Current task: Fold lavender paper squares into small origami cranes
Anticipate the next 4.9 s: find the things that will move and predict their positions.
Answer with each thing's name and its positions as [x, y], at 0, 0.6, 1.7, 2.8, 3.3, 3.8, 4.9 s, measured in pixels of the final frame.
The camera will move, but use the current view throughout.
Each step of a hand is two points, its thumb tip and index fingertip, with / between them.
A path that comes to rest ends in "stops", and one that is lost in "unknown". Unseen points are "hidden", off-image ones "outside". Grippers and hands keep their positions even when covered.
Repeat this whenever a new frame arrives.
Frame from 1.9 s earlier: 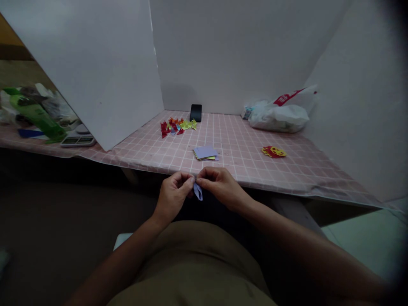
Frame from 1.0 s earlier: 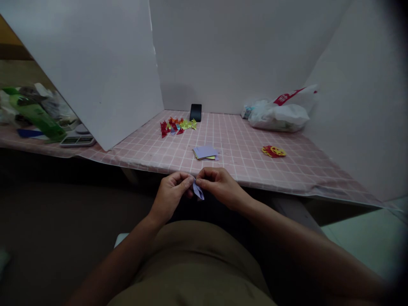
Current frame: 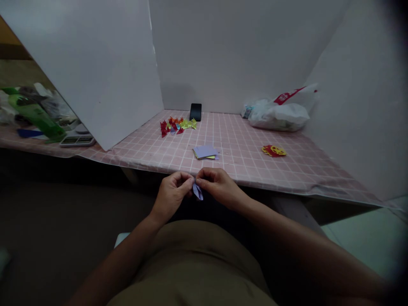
folded lavender origami paper: [198, 190] [189, 179] [196, 178] [196, 187] stops
left hand: [195, 178]/[193, 184] [181, 173]/[181, 175] [199, 184]/[195, 176] [196, 177]/[194, 180] [198, 181]/[195, 182] [197, 180]/[196, 183] [195, 177]/[194, 185]
right hand: [195, 181]/[199, 187] [190, 185]/[192, 178] [196, 174]/[200, 177] [197, 179]/[199, 183] [196, 179]/[195, 179] stops

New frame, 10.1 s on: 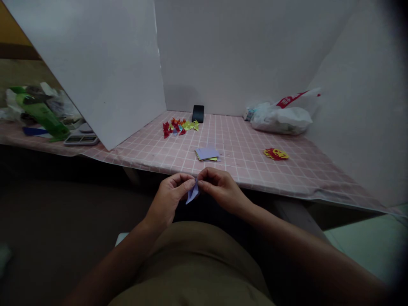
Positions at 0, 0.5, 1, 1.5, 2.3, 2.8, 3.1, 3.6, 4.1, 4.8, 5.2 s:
folded lavender origami paper: [193, 191] [194, 191] [192, 193] [193, 192] [200, 186] [200, 183] [201, 184] [201, 188] [200, 191] [203, 186] [201, 188]
left hand: [198, 181]/[195, 182] [199, 183]/[196, 182] [199, 185]/[197, 188] [198, 186]/[193, 187] [195, 181]/[194, 181] [194, 189]/[197, 188] [195, 192]/[200, 190] [190, 205]/[206, 204] [194, 209]/[207, 210] [203, 193]/[199, 186] [202, 192]/[196, 183]
right hand: [198, 184]/[199, 186] [198, 183]/[200, 186] [197, 185]/[199, 186] [196, 184]/[198, 186] [200, 176]/[205, 184] [204, 173]/[208, 181] [203, 172]/[207, 180] [202, 174]/[208, 184] [199, 179]/[203, 187] stops

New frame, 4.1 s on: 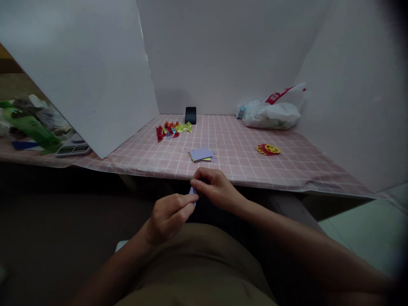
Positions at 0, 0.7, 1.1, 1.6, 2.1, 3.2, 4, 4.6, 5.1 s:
folded lavender origami paper: [193, 193] [196, 188] [194, 190] [183, 181] [183, 179] [183, 180] [182, 182] stops
left hand: [188, 211]/[200, 211] [195, 195]/[192, 188] [194, 194]/[188, 185] [185, 187]/[176, 182] [184, 184]/[179, 180] [182, 186]/[174, 180] [182, 188]/[177, 184] [180, 191]/[185, 183] [180, 191]/[183, 189]
right hand: [191, 182]/[196, 188] [192, 181]/[200, 185] [190, 180]/[197, 185] [188, 184]/[193, 182] [192, 184]/[190, 183] [193, 186]/[188, 184] [194, 188]/[184, 187] [193, 189]/[188, 188] [194, 189]/[187, 191]

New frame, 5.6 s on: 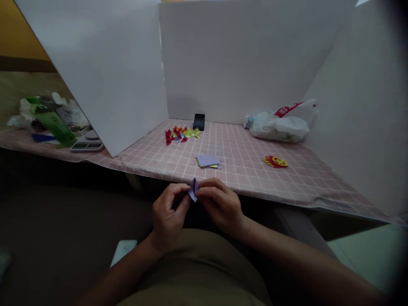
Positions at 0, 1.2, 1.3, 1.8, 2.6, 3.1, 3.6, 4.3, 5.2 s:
folded lavender origami paper: [193, 190] [199, 199] [199, 199] [198, 193] [191, 195] [193, 197] [193, 195] [193, 198] [193, 200]
left hand: [189, 195]/[191, 190] [197, 206]/[202, 209] [196, 207]/[202, 209] [197, 197]/[195, 198] [192, 191]/[193, 192] [193, 193]/[194, 196] [193, 191]/[194, 192] [195, 193]/[191, 197] [197, 198]/[194, 198]
right hand: [202, 196]/[194, 197] [199, 188]/[202, 198] [199, 187]/[204, 197] [200, 187]/[202, 195] [193, 193]/[197, 193] [194, 195]/[199, 197] [195, 192]/[199, 195] [195, 195]/[198, 197] [195, 193]/[195, 192]

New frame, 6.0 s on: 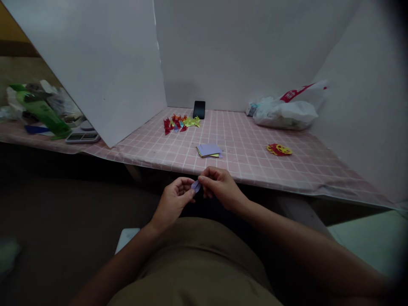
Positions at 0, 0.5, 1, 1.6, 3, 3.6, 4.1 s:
folded lavender origami paper: [196, 186] [198, 185] [193, 180] [194, 184] [197, 189] [198, 195] [198, 188]
left hand: [200, 189]/[196, 184] [200, 191]/[197, 193] [194, 185]/[193, 186] [194, 184]/[193, 190] [197, 185]/[198, 194] [201, 190]/[198, 198] [200, 193]/[198, 198]
right hand: [197, 178]/[203, 183] [198, 178]/[206, 183] [192, 184]/[196, 188] [194, 185]/[198, 188] [195, 181]/[201, 186] [194, 183]/[199, 188] [195, 178]/[203, 185]

